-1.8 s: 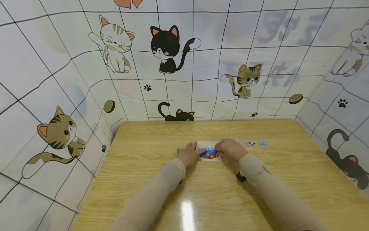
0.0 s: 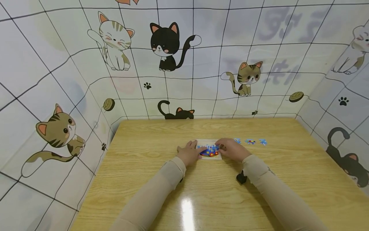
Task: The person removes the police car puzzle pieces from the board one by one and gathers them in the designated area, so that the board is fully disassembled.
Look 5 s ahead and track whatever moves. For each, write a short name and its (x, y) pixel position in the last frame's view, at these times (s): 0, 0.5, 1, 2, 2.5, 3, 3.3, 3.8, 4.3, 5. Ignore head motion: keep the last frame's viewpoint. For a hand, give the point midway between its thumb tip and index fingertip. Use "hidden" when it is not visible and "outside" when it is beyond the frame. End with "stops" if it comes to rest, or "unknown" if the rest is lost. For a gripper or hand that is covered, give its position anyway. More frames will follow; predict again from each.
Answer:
blue jigsaw piece: (214, 148) (219, 146) (230, 147) (260, 150) (266, 151) stops
right hand: (219, 148) (223, 147) (235, 147) (264, 150) (270, 152) (271, 152) (272, 152) (270, 149) (228, 146) (208, 148)

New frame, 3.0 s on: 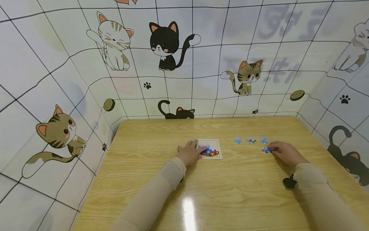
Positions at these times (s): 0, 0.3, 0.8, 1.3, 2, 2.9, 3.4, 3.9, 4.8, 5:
right hand: (272, 151) (272, 151) (271, 148) (228, 145) (209, 147) (209, 147) (209, 144) stops

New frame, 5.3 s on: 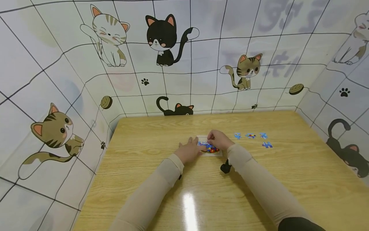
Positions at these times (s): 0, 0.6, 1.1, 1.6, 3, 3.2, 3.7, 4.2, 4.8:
blue and white jigsaw piece: (209, 146) (209, 145) (214, 143) (228, 142) (254, 145) stops
right hand: (210, 140) (212, 146) (218, 143) (231, 142) (257, 145) (258, 145) (259, 145) (253, 140) (217, 150)

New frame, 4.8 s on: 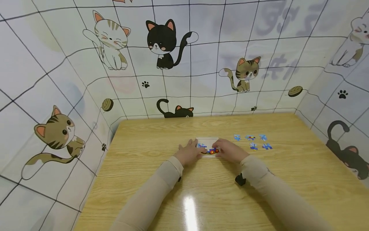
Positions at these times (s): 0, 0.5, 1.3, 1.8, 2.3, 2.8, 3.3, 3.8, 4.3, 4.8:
left hand: (207, 153) (204, 152) (204, 159) stops
right hand: (216, 152) (216, 153) (215, 152) (206, 148) (206, 146) (207, 149) (206, 148) (206, 147) (206, 148) (206, 150)

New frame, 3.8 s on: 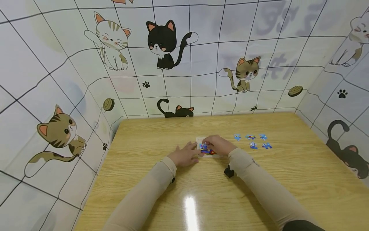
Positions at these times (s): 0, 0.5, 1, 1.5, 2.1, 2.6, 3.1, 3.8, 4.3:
light and dark blue jigsaw piece: (203, 146) (204, 148) (204, 148) (211, 144) (226, 143) (233, 144) (240, 146) stops
right hand: (206, 146) (206, 148) (206, 149) (212, 145) (227, 144) (235, 145) (241, 147) (241, 144) (217, 152)

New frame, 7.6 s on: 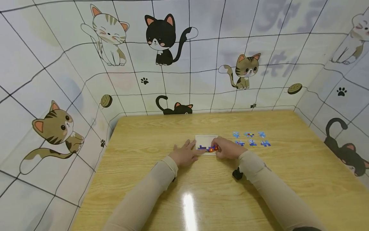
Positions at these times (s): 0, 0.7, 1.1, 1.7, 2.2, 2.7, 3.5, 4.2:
red and blue jigsaw piece: (215, 148) (215, 148) (215, 148) (215, 147) (217, 148) (221, 145) (236, 143) (253, 144)
right hand: (217, 151) (216, 151) (214, 151) (216, 151) (217, 150) (222, 148) (237, 144) (254, 146)

